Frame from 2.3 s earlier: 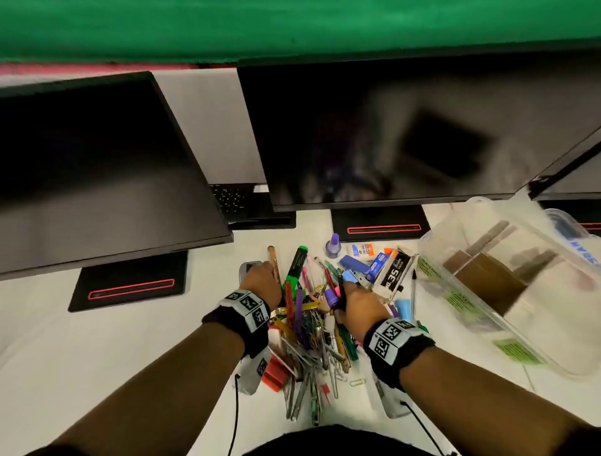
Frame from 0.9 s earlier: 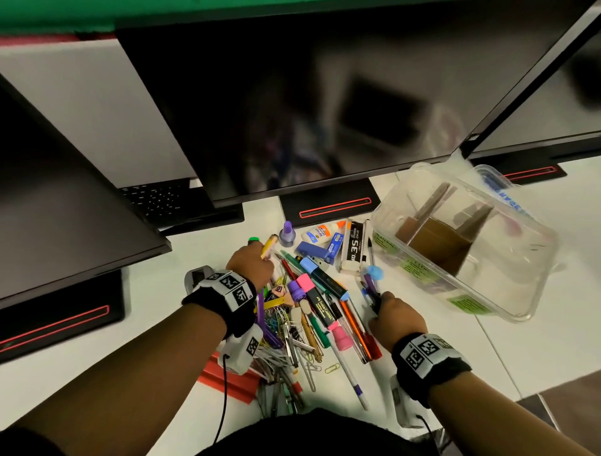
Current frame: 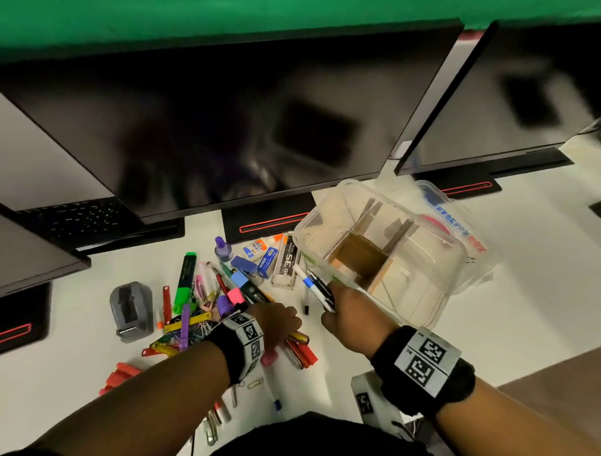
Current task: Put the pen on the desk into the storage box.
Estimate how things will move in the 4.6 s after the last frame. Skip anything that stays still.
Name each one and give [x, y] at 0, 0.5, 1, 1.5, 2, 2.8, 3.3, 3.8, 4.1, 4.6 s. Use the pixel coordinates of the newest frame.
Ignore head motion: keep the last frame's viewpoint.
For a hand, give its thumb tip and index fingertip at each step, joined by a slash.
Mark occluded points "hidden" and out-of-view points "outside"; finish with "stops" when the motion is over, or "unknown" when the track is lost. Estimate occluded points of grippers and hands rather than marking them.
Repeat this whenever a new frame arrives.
clear storage box with dividers: [380, 254] [380, 254] [380, 254] [380, 254] [391, 261] stops
bunch of blue, purple and green pens: [316, 289] [329, 267] [364, 230] [325, 258] [335, 258] hidden hidden hidden hidden hidden
bunch of gold and red pens: [300, 346] [296, 335] [279, 287] [258, 260] [313, 230] [332, 248] stops
black highlighter with blue cap: [249, 289] [249, 289] [249, 289] [249, 289] [249, 289] [249, 289] [249, 289] [249, 289] [254, 289] [262, 290]
left hand: [271, 354]/[290, 328] [278, 339]/[285, 323] [270, 293]/[275, 280] [257, 271]/[248, 269] [321, 247]/[319, 238] [261, 259]/[274, 258] [270, 333]/[278, 327] [270, 330]/[277, 326] [267, 294]/[275, 288] [239, 289]/[259, 273]
right hand: [322, 310]/[326, 303] [345, 280]/[341, 270] [341, 230]/[345, 228] [317, 228]/[327, 232] [345, 319]/[337, 277] [318, 285]/[317, 273] [306, 305]/[299, 282] [312, 310]/[305, 303] [295, 304]/[294, 276] [294, 280]/[294, 271]

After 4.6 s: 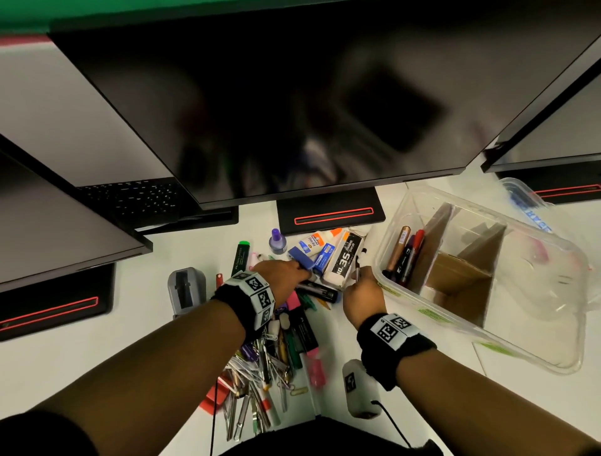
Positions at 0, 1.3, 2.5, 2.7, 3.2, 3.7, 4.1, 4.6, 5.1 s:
black highlighter with blue cap: [317, 290] [280, 276] [305, 279] [299, 286] [287, 242] [371, 203] [416, 212] [401, 242] [401, 242]
black highlighter with pink cap: [300, 320] [300, 320] [300, 320] [300, 315] [375, 239] [415, 256] [421, 255] hidden hidden
small pink stamp: [316, 372] [316, 372] [316, 372] [316, 372] [316, 372] [316, 372] [316, 372] [316, 372] [333, 342]
left hand: [294, 287]/[315, 271] [262, 281]/[263, 263] [287, 278]/[295, 273] [280, 279]/[284, 270] [280, 258]/[275, 247] [390, 237]/[380, 234] [426, 233]/[414, 225] [309, 241]/[321, 239] [274, 325]/[289, 320]
right hand: [354, 284]/[353, 273] [348, 273]/[354, 267] [303, 306]/[311, 296] [312, 324]/[314, 311] [364, 248]/[369, 256] [417, 243]/[420, 249] [421, 319]/[405, 282] [410, 317]/[402, 293] [320, 393]/[307, 374]

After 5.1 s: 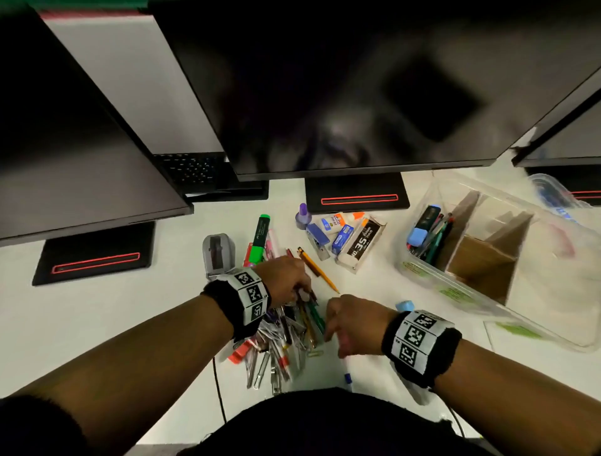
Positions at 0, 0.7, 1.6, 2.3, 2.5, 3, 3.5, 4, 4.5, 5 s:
green and black highlighter: [259, 239] [259, 239] [259, 239] [259, 239] [259, 239] [259, 239] [259, 239] [259, 239] [259, 239] [269, 250]
orange pencil: [318, 270] [315, 268] [309, 257] [307, 248] [300, 258] [308, 257] [314, 259] [285, 274] [255, 236] [263, 248]
bunch of yellow, green and pink pens: [310, 318] [314, 327] [329, 335] [270, 223] [264, 220] [287, 238] [284, 234] [240, 217] [207, 216] [205, 227]
small pink stamp: [356, 314] [373, 277] hidden [364, 242] stops
left hand: [297, 291]/[311, 288] [296, 321]/[308, 316] [298, 331]/[311, 324] [271, 233]/[271, 230] [263, 233]/[260, 232] [276, 247]/[270, 239] [286, 252]/[271, 243] [246, 221]/[243, 230] [216, 223]/[219, 223] [215, 233]/[218, 233]
right hand: [335, 354]/[323, 338] [350, 319]/[336, 311] [315, 263]/[322, 258] [314, 261]/[317, 255] [305, 263]/[312, 255] [313, 270]/[318, 263] [317, 266]/[316, 261] [283, 278]/[287, 282] [272, 240]/[259, 228] [280, 251]/[277, 246]

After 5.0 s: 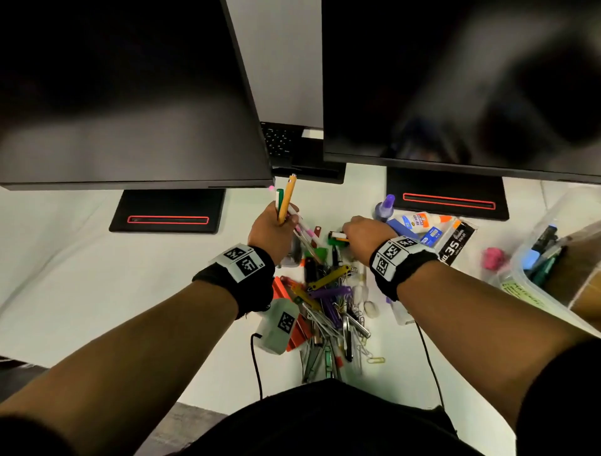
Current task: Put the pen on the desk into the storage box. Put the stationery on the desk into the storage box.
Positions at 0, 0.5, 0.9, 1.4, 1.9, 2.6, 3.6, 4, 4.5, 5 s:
green and black highlighter: [336, 239] [340, 235] [343, 231] [417, 226] [589, 246] hidden [535, 235] stops
orange pencil: [339, 237] [337, 224] [348, 223] [447, 196] outside hidden hidden hidden hidden hidden
bunch of yellow, green and pink pens: [285, 204] [286, 200] [287, 195] [339, 176] [523, 180] [566, 212] [552, 245] stops
left hand: [293, 212]/[296, 213] [299, 209]/[303, 211] [296, 204]/[300, 201] [352, 189]/[360, 184] [547, 196]/[553, 192] [594, 230]/[577, 205] [467, 209]/[487, 204] [377, 217]/[385, 216] [305, 273]/[318, 274] [312, 275]/[321, 272]
right hand: [351, 243]/[347, 237] [341, 242]/[342, 239] [337, 241]/[350, 246] [413, 201]/[418, 214] outside/[592, 227] [600, 263]/[587, 260] [558, 262]/[556, 254] [500, 235]/[507, 225] [350, 320]/[319, 301] [407, 302]/[386, 290]

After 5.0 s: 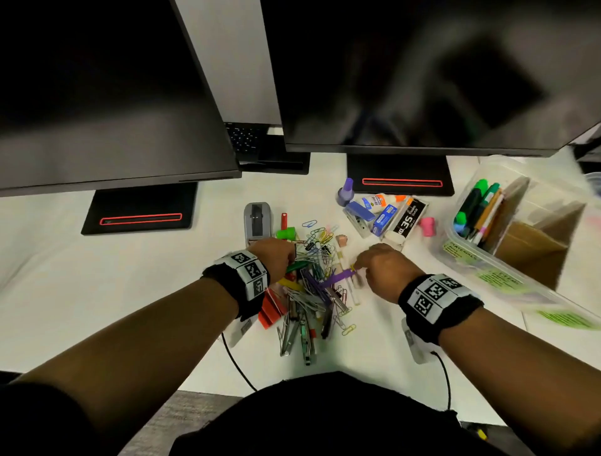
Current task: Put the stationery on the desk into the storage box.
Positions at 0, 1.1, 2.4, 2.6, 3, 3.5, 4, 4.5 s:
bunch of black and white pens: hidden [293, 228] [287, 245] [291, 245] [289, 237] [301, 282] [310, 245] [284, 261]
bunch of white markers: hidden [352, 243] [342, 254] [344, 254] [329, 257] [336, 260] [356, 241] [298, 327]
left hand: [284, 256]/[293, 254] [297, 233]/[294, 237] [280, 255]/[276, 245] [282, 263]/[282, 246] [284, 242]/[280, 249] [303, 298]/[306, 282] [311, 257]/[308, 247] [277, 276]/[280, 265]
right hand: [370, 272]/[352, 265] [357, 250]/[357, 248] [353, 264]/[350, 252] [353, 265]/[354, 256] [333, 264]/[338, 256] [335, 268]/[345, 261] [354, 254]/[360, 252] [304, 330]/[302, 329]

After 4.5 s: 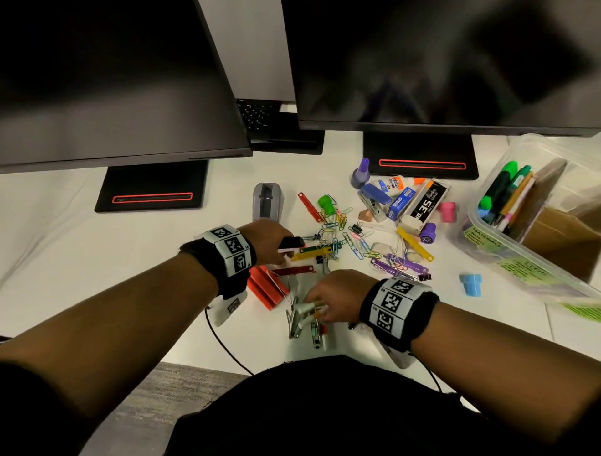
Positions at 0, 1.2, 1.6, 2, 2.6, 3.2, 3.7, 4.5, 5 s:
grey tape dispenser: [267, 204] [267, 204] [267, 204] [267, 204] [267, 204] [272, 208] [276, 212] [321, 181] [528, 157]
clear storage box with dividers: [537, 224] [537, 224] [537, 224] [537, 224] [537, 224] [537, 224] outside [583, 219] [583, 219]
green and black highlighter: [498, 186] [498, 186] [498, 186] hidden hidden [523, 181] [524, 172] stops
bunch of black and white pens: [295, 244] [309, 234] [319, 209] [430, 177] [584, 162] [562, 175] [545, 185] stops
bunch of white markers: [308, 310] [339, 277] [377, 213] [512, 169] [539, 195] hidden hidden hidden hidden
left hand: [288, 259]/[291, 248] [303, 242]/[307, 231] [324, 225]/[315, 219] [424, 188]/[424, 185] [528, 182]/[545, 161] [407, 155]/[413, 146] [296, 208]/[290, 177] [322, 210]/[322, 157] [520, 193]/[533, 87]
right hand: [314, 314]/[312, 313] [352, 269]/[343, 264] [368, 220]/[374, 213] [492, 157]/[484, 175] [545, 177]/[547, 176] [504, 186]/[502, 189] [447, 220]/[457, 192] [453, 230]/[431, 196] [514, 151]/[517, 151]

